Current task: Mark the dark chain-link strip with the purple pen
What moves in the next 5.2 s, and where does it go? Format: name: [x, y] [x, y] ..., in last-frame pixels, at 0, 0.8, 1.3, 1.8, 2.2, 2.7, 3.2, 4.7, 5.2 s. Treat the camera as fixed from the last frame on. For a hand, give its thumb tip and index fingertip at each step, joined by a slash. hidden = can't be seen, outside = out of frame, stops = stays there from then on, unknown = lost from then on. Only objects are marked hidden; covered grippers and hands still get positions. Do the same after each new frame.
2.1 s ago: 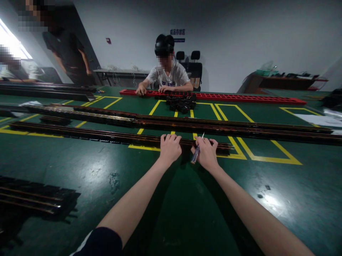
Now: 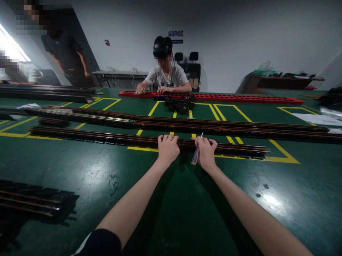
dark chain-link strip: [147, 142] [157, 143] [164, 143] [177, 144] [178, 145] [188, 145] [189, 146] [204, 148] [215, 149]
right hand: [199, 149]/[194, 147] [198, 151]/[192, 144] [193, 148]/[193, 146] [201, 150]/[198, 145] [196, 149]/[194, 146] [201, 151]/[196, 147] [196, 149]/[194, 145] [192, 147]/[193, 146] [199, 148]/[194, 146]

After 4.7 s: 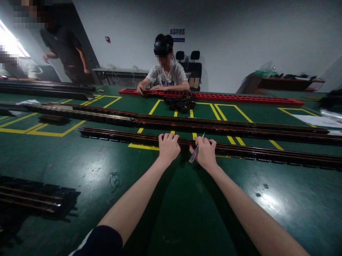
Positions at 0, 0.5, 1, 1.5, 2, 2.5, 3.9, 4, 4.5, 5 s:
dark chain-link strip: [205, 147] [216, 148] [217, 149] [228, 150] [231, 150] [238, 151] [258, 154] [259, 154] [259, 154] [269, 154]
right hand: [193, 146]/[194, 145] [200, 148]/[195, 145] [194, 146]/[193, 143] [196, 148]/[195, 146] [197, 147]/[194, 144] [194, 148]/[194, 146] [201, 148]/[195, 146] [201, 148]/[194, 145] [193, 147]/[194, 146] [200, 149]/[196, 146]

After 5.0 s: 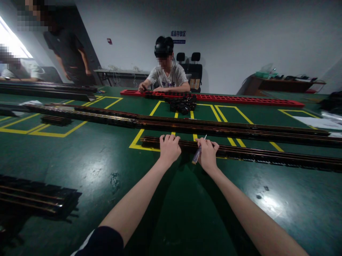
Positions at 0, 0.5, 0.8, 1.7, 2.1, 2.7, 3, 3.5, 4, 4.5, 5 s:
dark chain-link strip: [270, 156] [271, 157] [271, 157] [274, 158] [273, 157] [259, 157] [253, 156] [240, 153] [234, 152] stops
purple pen: [198, 153] [200, 154] [198, 156] [196, 155] [196, 155] [197, 154] [199, 153] [168, 132] [167, 126] [161, 129] [159, 131]
left hand: [177, 142]/[180, 139] [177, 142]/[180, 139] [177, 142]/[179, 139] [156, 135]/[160, 133] [141, 134]/[145, 141] [139, 135]/[145, 142] [138, 134]/[145, 140] [138, 132]/[143, 141] [139, 133]/[143, 140] stops
right hand: [201, 150]/[196, 147] [199, 149]/[196, 146] [197, 149]/[194, 148] [191, 148]/[192, 148] [192, 148]/[193, 146] [192, 149]/[193, 148] [194, 146]/[194, 144] [154, 125]/[154, 125] [153, 126]/[157, 130] [147, 132]/[152, 134] [148, 136]/[147, 136]

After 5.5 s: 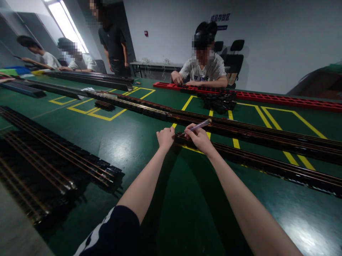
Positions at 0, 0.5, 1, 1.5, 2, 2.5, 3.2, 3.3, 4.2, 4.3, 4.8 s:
dark chain-link strip: [304, 176] [303, 176] [306, 176] [312, 179] stops
purple pen: [197, 127] [197, 127] [199, 127] [205, 130] [208, 130] [209, 130] [210, 130] stops
left hand: [171, 131]/[173, 133] [171, 129]/[173, 133] [171, 128]/[174, 134] [176, 128]/[177, 135] [177, 130]/[178, 137] stops
right hand: [185, 130]/[185, 133] [184, 131]/[185, 134] [186, 131]/[187, 133] [192, 133]/[192, 136] [194, 133]/[195, 136] [196, 134]/[196, 137] stops

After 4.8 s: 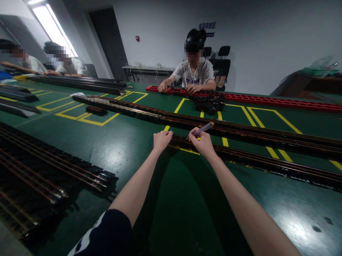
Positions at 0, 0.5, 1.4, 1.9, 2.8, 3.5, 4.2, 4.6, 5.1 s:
purple pen: [202, 130] [202, 130] [203, 130] [203, 130] [205, 129] [209, 130] [212, 131] [214, 131] [219, 131]
left hand: [170, 131]/[171, 141] [170, 131]/[171, 140] [170, 131]/[171, 140] [170, 131]/[171, 140] [170, 131]/[171, 135] [181, 135]/[181, 139] [185, 137]/[185, 138] stops
right hand: [190, 134]/[190, 138] [189, 133]/[189, 137] [190, 133]/[190, 137] [190, 132]/[190, 137] [191, 132]/[191, 137] [195, 132]/[195, 137] [199, 133]/[199, 138] [201, 133]/[200, 139] [205, 133]/[204, 138]

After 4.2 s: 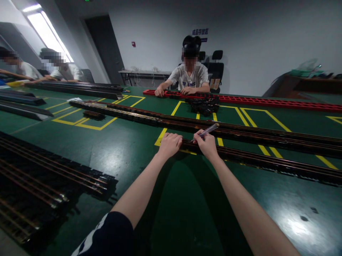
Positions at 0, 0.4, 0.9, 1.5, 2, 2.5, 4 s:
purple pen: [207, 132] [209, 131] [213, 131] [211, 132] [213, 132] [212, 133] [219, 137]
left hand: [182, 138]/[182, 140] [181, 138]/[181, 140] [181, 138]/[181, 141] [181, 138]/[181, 141] [186, 143]/[186, 139] [188, 146]/[188, 140] [186, 146]/[189, 140]
right hand: [194, 134]/[195, 139] [196, 134]/[196, 139] [200, 134]/[200, 138] [199, 135]/[198, 140] [200, 135]/[199, 140] [199, 135]/[199, 141] [203, 137]/[204, 142]

